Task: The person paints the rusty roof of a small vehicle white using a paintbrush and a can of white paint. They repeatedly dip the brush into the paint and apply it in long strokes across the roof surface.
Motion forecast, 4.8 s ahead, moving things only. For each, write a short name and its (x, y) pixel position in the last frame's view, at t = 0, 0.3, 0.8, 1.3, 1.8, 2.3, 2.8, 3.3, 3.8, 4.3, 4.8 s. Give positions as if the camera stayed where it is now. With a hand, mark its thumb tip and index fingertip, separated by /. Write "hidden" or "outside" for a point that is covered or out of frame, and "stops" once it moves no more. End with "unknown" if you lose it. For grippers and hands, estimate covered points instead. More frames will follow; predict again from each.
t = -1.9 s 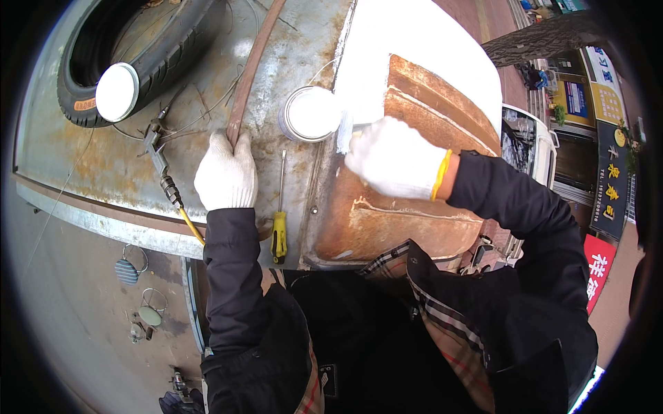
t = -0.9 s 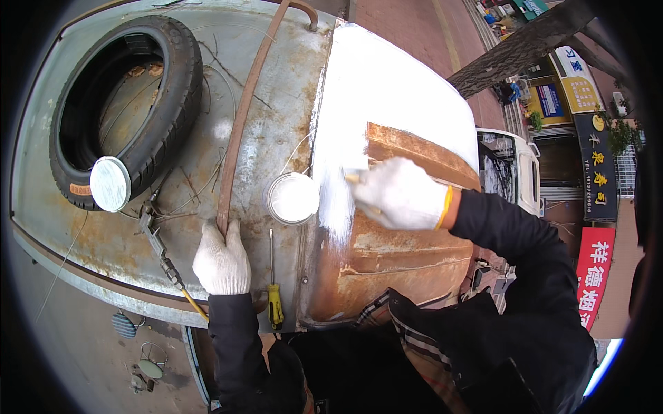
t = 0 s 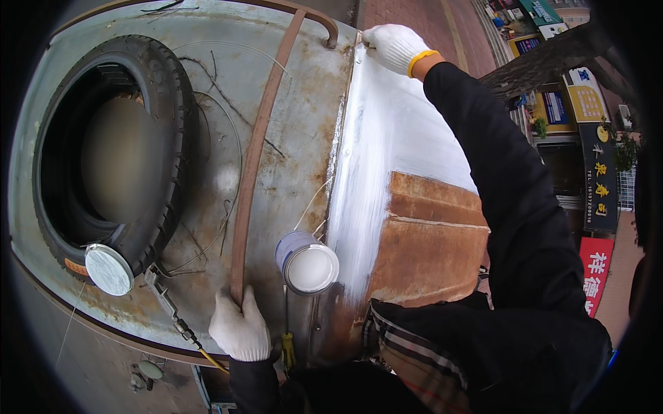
wooden-handled paintbrush: (366, 42) (363, 115) (405, 44) (381, 45) (373, 47) (373, 47) (377, 45) (370, 56) (364, 76) (378, 173) (376, 47)
right hand: (370, 44)/(371, 43) (367, 114)/(368, 111) (413, 34)/(417, 35) (387, 32)/(382, 43) (376, 30)/(378, 37) (381, 30)/(378, 41) (388, 32)/(383, 41) (376, 47)/(372, 54) (367, 65)/(366, 75) (391, 160)/(382, 167) (386, 32)/(378, 38)

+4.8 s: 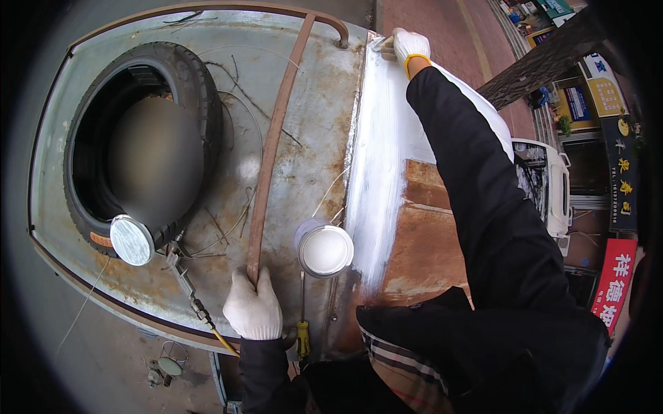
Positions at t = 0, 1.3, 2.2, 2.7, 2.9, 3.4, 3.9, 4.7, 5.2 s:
wooden-handled paintbrush: (386, 45) (426, 270) (383, 36) (391, 112) (385, 80) (388, 35) (383, 200) (416, 48) (391, 264)
left hand: (261, 271)/(250, 271) (253, 251)/(239, 255) (263, 270)/(254, 273) (265, 274)/(255, 275) (265, 273)/(256, 277) (263, 277)/(252, 273) (262, 262)/(250, 267) (260, 263)/(248, 268) (256, 256)/(243, 261)
right hand: (394, 30)/(388, 37) (438, 276)/(428, 263) (384, 36)/(386, 37) (398, 118)/(390, 113) (380, 66)/(390, 75) (386, 35)/(390, 37) (390, 224)/(398, 220) (410, 48)/(411, 45) (395, 287)/(403, 279)

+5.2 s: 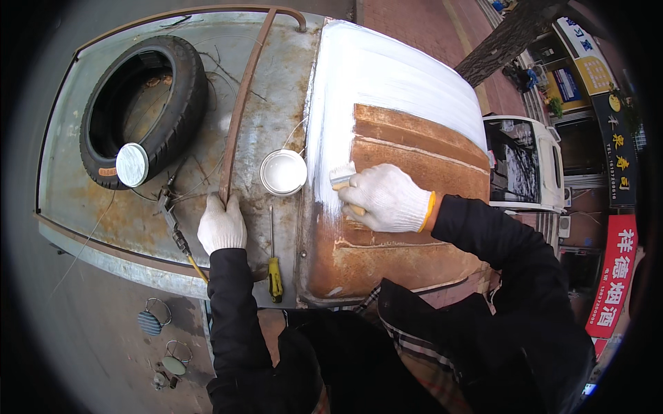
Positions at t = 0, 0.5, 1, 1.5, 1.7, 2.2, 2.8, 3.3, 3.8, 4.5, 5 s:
wooden-handled paintbrush: (345, 186) (453, 215) (463, 250) (458, 280) (461, 289) (456, 295) (460, 289) (482, 258) (434, 201) (294, 159) (318, 164)
left hand: (233, 196)/(223, 204) (222, 186)/(209, 194) (210, 171)/(194, 174) (204, 164)/(183, 158) (198, 182)/(185, 174) (197, 161)/(184, 154) (198, 184)/(191, 184) (211, 202)/(198, 208) (222, 208)/(209, 211) (231, 213)/(218, 216) (230, 213)/(218, 216)
right hand: (351, 208)/(360, 203) (477, 222)/(468, 210) (479, 263)/(475, 248) (465, 299)/(467, 287) (467, 307)/(471, 292) (459, 313)/(462, 301) (465, 306)/(467, 295) (504, 268)/(496, 258) (455, 212)/(445, 195) (284, 165)/(287, 157) (338, 156)/(327, 153)

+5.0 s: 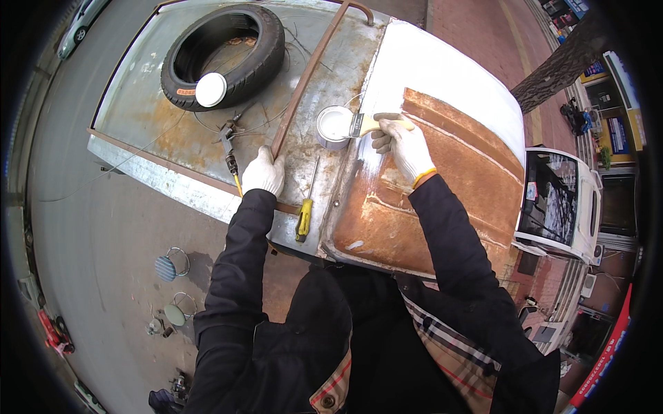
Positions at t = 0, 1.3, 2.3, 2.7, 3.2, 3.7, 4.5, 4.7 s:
wooden-handled paintbrush: (366, 124) (365, 126) (383, 113) (393, 117) (383, 113) (361, 119) (462, 135) (513, 163)
left hand: (281, 156)/(269, 157) (275, 154)/(261, 164) (264, 145)/(265, 140) (278, 127)/(279, 115) (269, 146)/(268, 136) (274, 144)/(265, 153) (277, 123)/(264, 132) (271, 131)/(260, 139)
right hand: (384, 120)/(375, 119) (381, 130)/(373, 124) (413, 121)/(401, 111) (426, 125)/(412, 115) (419, 123)/(405, 113) (384, 118)/(373, 114) (485, 154)/(475, 141) (530, 178)/(523, 168)

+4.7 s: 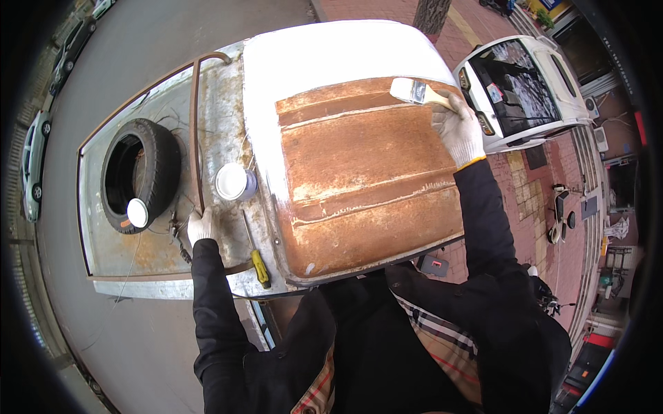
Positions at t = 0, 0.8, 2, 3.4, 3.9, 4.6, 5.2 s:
wooden-handled paintbrush: (424, 94) (437, 88) (485, 95) (285, 95) (403, 73) (278, 95) (284, 89)
left hand: (206, 207)/(204, 217) (202, 213)/(198, 222) (189, 215)/(178, 220) (204, 215)/(196, 220) (209, 213)/(204, 223) (212, 214)/(207, 221) (213, 213)/(209, 220)
right hand: (453, 96)/(438, 92) (449, 79)/(444, 80) (490, 89)/(486, 93) (284, 90)/(290, 89) (404, 66)/(402, 69) (275, 85)/(277, 88) (286, 82)/(286, 84)

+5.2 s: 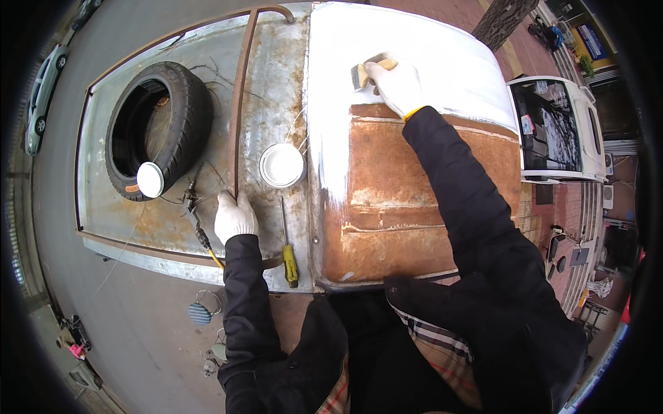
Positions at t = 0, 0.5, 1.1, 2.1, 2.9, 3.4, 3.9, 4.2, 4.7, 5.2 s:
wooden-handled paintbrush: (366, 73) (359, 82) (525, 107) (532, 135) (358, 104) (453, 116) (514, 126) (387, 118) (422, 98) (540, 146)
left hand: (241, 191)/(233, 197) (238, 192)/(228, 197) (227, 191)/(216, 196) (216, 190)/(203, 196) (230, 189)/(218, 195) (230, 189)/(220, 197) (228, 189)/(217, 194) (232, 189)/(221, 197) (230, 189)/(218, 198) (217, 187)/(204, 192)
right hand: (371, 67)/(368, 69) (363, 74)/(363, 73) (525, 112)/(525, 114) (538, 128)/(535, 131) (353, 108)/(359, 108) (459, 113)/(454, 113) (512, 124)/(512, 126) (386, 119)/(394, 118) (424, 95)/(418, 99) (543, 138)/(541, 140)

